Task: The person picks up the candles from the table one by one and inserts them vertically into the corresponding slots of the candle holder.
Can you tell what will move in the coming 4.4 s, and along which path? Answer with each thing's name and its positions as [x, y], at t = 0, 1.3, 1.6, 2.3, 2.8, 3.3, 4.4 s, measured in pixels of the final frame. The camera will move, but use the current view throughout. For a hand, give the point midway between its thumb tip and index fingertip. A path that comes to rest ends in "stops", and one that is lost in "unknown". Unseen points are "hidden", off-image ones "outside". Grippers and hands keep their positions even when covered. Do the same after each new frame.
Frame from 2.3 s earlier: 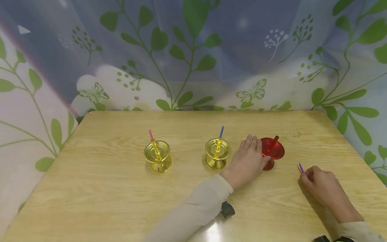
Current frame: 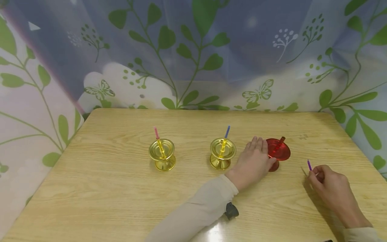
purple candle: [310, 167] hidden [310, 165] [309, 165] [307, 166] [307, 165] [306, 153]

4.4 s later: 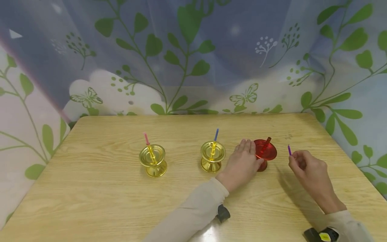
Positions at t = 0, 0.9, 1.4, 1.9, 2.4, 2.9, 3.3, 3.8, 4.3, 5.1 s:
purple candle: [290, 151] [286, 147] [285, 140] [280, 131] [275, 129] [272, 128] [272, 129] stops
right hand: [287, 157] [283, 152] [282, 146] [276, 138] [271, 134] [269, 132] stops

